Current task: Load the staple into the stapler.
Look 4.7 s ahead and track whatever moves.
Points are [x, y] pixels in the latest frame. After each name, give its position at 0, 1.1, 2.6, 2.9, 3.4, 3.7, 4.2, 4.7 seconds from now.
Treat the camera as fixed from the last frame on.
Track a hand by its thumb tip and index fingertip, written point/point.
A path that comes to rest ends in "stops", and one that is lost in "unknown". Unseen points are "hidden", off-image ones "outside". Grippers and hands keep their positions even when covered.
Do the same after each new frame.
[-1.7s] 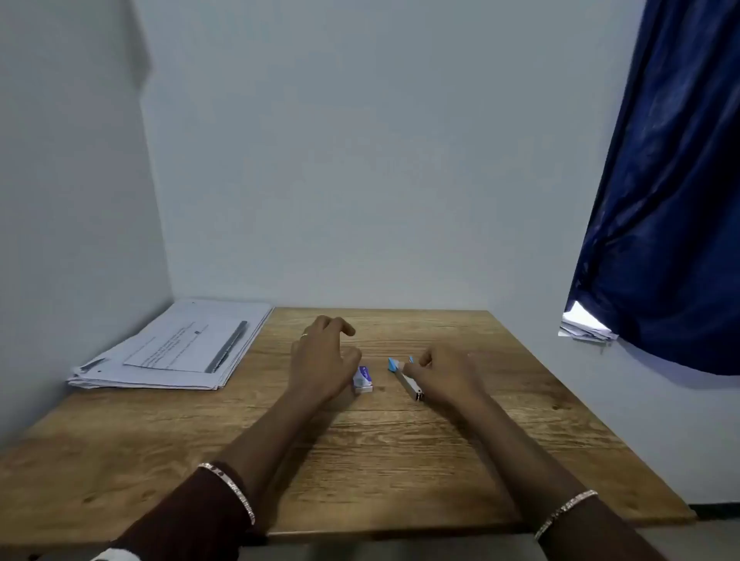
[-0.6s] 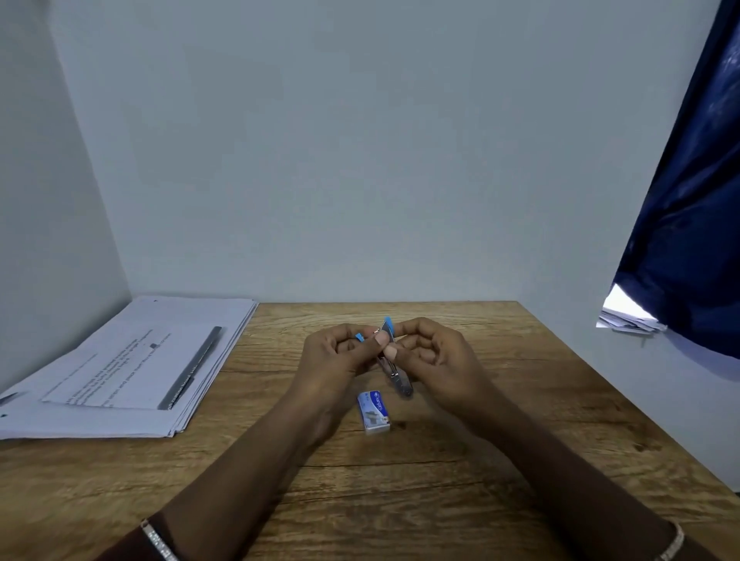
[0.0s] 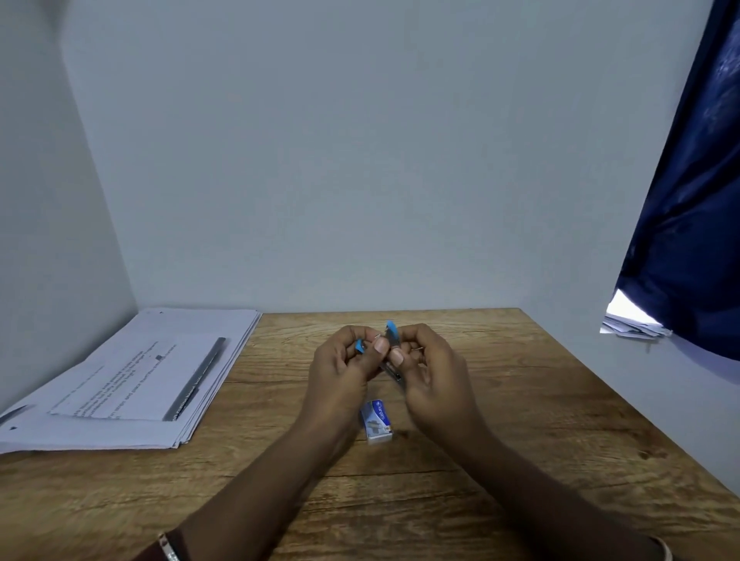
metal stapler with blue tips: [388, 359] [390, 369] [409, 394] [410, 396] [407, 417] [404, 428] [401, 432] [396, 436]
left hand: [381, 343]/[381, 347] [351, 322]/[365, 311] [366, 337]/[378, 330] [367, 337]/[378, 332] [383, 348]/[393, 349] [387, 353]/[396, 354] [390, 357]/[397, 360] [391, 362]/[402, 362]
right hand: [400, 346]/[394, 337] [373, 363]/[372, 317] [395, 358]/[402, 354] [400, 340]/[391, 341] [398, 382]/[392, 364] [399, 391]/[394, 380] [403, 399]/[395, 393] [397, 397]/[395, 390]

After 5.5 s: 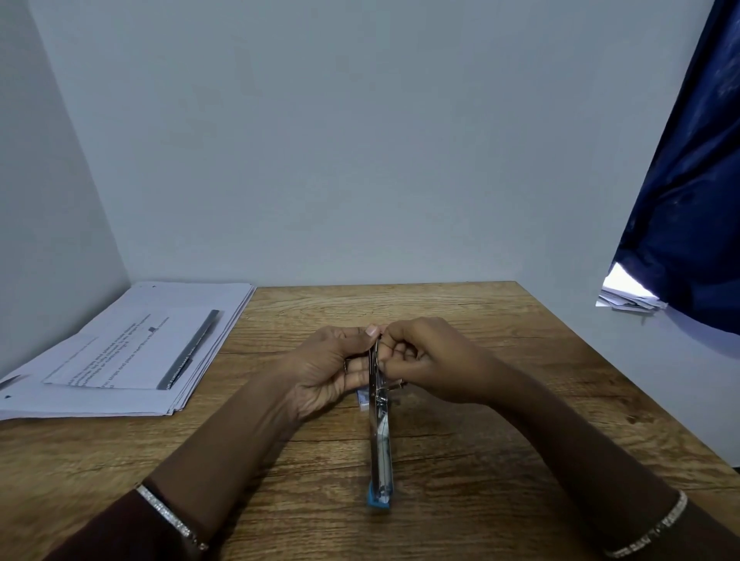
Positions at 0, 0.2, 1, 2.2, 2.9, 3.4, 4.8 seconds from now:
left hand: [384, 337]/[396, 345] [382, 337]/[392, 347] [382, 334]/[394, 346] [388, 335]/[401, 347] [384, 329]/[398, 342] [377, 323]/[388, 325] [376, 319]/[388, 323]
right hand: [384, 367]/[381, 372] [386, 362]/[385, 367] [380, 354]/[380, 353] [386, 358]/[382, 355] [386, 350]/[389, 348] [380, 349]/[382, 338] [381, 341]/[381, 336]

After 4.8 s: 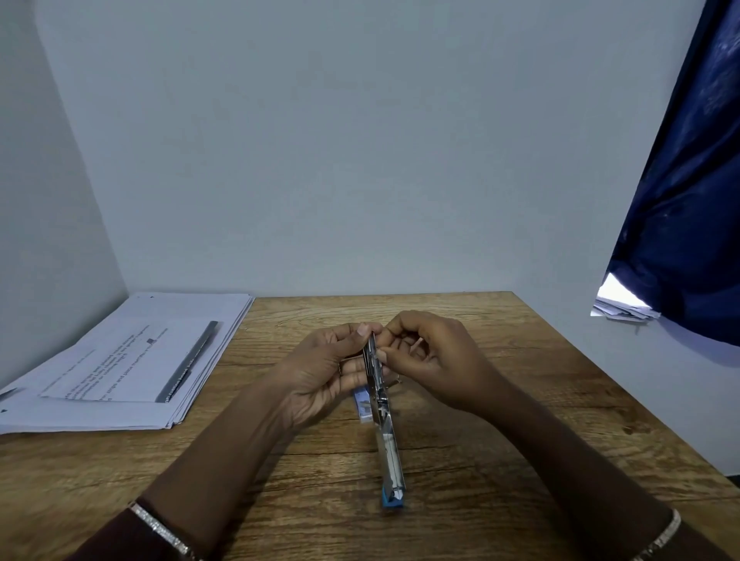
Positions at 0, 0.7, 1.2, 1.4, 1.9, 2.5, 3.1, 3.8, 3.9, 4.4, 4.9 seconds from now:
metal stapler with blue tips: [383, 413] [380, 415] [381, 411] [381, 408] [375, 398] [378, 394] [338, 367] [303, 410] [301, 413] [305, 420] [307, 425]
left hand: [375, 331]/[387, 335] [383, 333]/[390, 331] [375, 324]/[386, 325] [371, 324]/[383, 324] [368, 318]/[376, 323] [402, 315]/[386, 318] [359, 296]/[369, 290] [325, 332]/[351, 315] [324, 336]/[350, 317] [332, 342]/[358, 333] [339, 349]/[363, 330]
right hand: [380, 353]/[380, 348] [379, 367]/[382, 365] [382, 363]/[386, 361] [382, 358]/[384, 354] [380, 376]/[382, 365] [379, 373]/[360, 370] [368, 371]/[347, 356] [312, 411]/[319, 395] [315, 409]/[325, 399] [328, 408]/[314, 401] [326, 413]/[316, 414]

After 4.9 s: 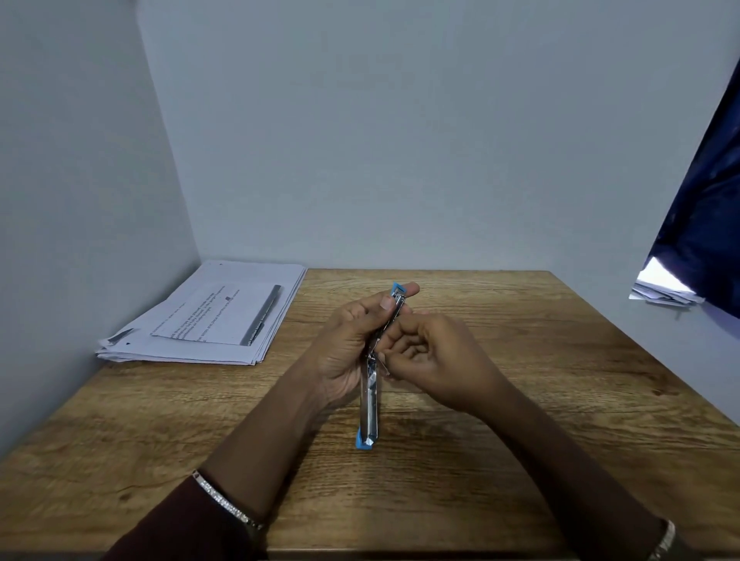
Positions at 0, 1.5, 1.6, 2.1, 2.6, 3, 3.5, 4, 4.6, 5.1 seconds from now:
metal stapler with blue tips: [371, 363] [372, 366] [373, 367] [374, 363] [364, 355] [360, 362] [353, 364] [335, 377] [333, 386] [334, 386]
small blue and white staple box: [414, 354] [414, 354] [414, 354] [414, 354] [414, 354] [414, 354] [414, 354] [406, 352] [383, 333] [383, 326]
left hand: [399, 303]/[417, 290] [402, 309]/[420, 302] [403, 309]/[420, 303] [400, 305]/[417, 305] [379, 293]/[396, 283] [370, 297]/[392, 293] [361, 289]/[383, 296] [338, 308]/[349, 316] [367, 324]/[367, 318] [363, 317]/[364, 323]
right hand: [387, 355]/[380, 355] [385, 355]/[384, 358] [385, 357]/[385, 359] [381, 349]/[386, 360] [461, 357]/[462, 367] [472, 360]/[476, 374] [417, 334]/[407, 337] [385, 356]/[394, 328] [382, 346]/[383, 308] [377, 347]/[391, 311]

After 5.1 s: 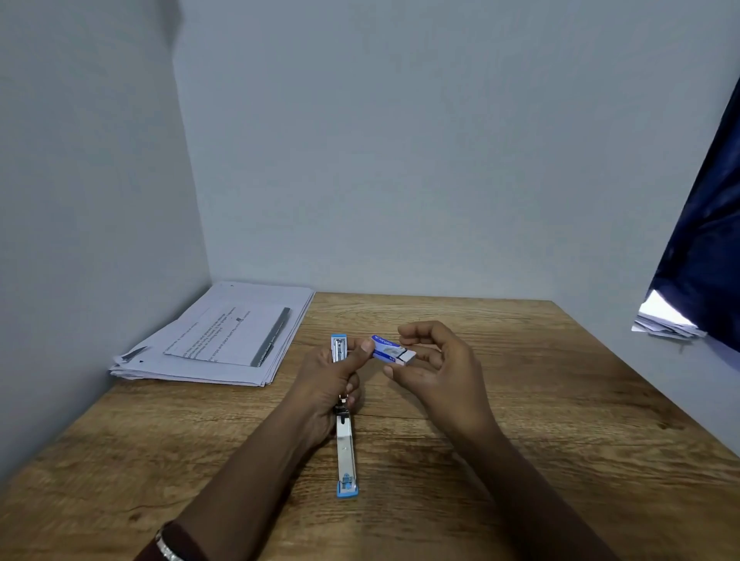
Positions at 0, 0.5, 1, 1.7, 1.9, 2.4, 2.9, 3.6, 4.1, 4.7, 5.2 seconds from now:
metal stapler with blue tips: [342, 409] [341, 409] [340, 412] [340, 416] [340, 414] [341, 415] [345, 422] [362, 430] [379, 420] [390, 410] [392, 410]
small blue and white staple box: [391, 350] [380, 349] [377, 355] [385, 364] [381, 360] [381, 357] [391, 361] [419, 388] [413, 391] stops
small strip of staples: hidden hidden hidden [409, 347] [424, 347] hidden hidden hidden [406, 355] [388, 374] [389, 367]
left hand: [373, 342]/[373, 347] [362, 340]/[358, 350] [363, 344]/[361, 354] [366, 349]/[364, 358] [361, 350]/[359, 353] [365, 347]/[368, 340] [382, 355]/[383, 349] [416, 375]/[418, 379] [372, 345]/[391, 359] [382, 334]/[394, 349] [383, 335]/[394, 348]
right hand: [386, 372]/[401, 336] [393, 375]/[407, 351] [393, 369]/[395, 361] [404, 345]/[408, 350] [426, 351]/[431, 343] [398, 367]/[406, 360] [404, 369]/[406, 360] [434, 391]/[441, 398] [404, 365]/[416, 359] [396, 379]/[394, 368] [396, 373]/[394, 356]

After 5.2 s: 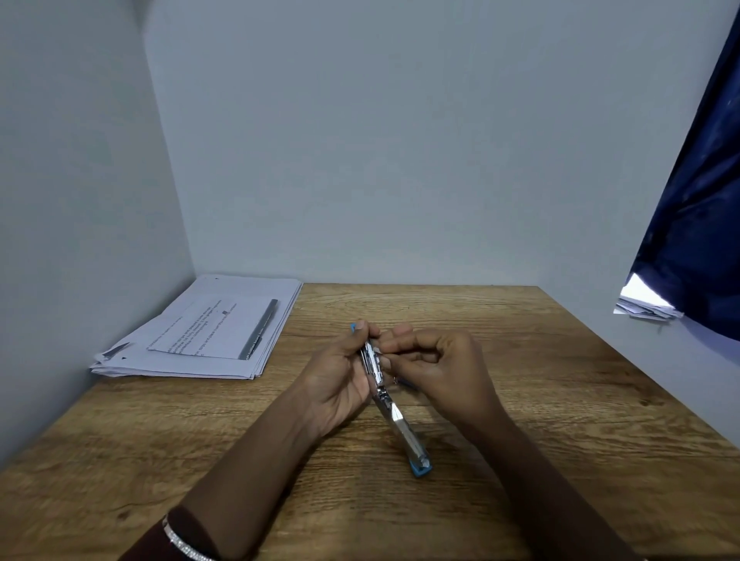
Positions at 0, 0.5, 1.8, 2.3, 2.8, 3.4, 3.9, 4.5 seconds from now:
left hand: [373, 323]/[384, 336] [376, 326]/[384, 334] [373, 323]/[381, 331] [376, 331]/[389, 338] [373, 333]/[415, 339] [349, 324]/[414, 351] [343, 321]/[408, 351] [339, 308]/[410, 350]
right hand: [386, 361]/[384, 344] [382, 361]/[380, 346] [375, 362]/[381, 349] [372, 374]/[373, 357] [375, 363]/[381, 355] [375, 346]/[371, 357] [391, 327]/[374, 338] [365, 368]/[361, 350]

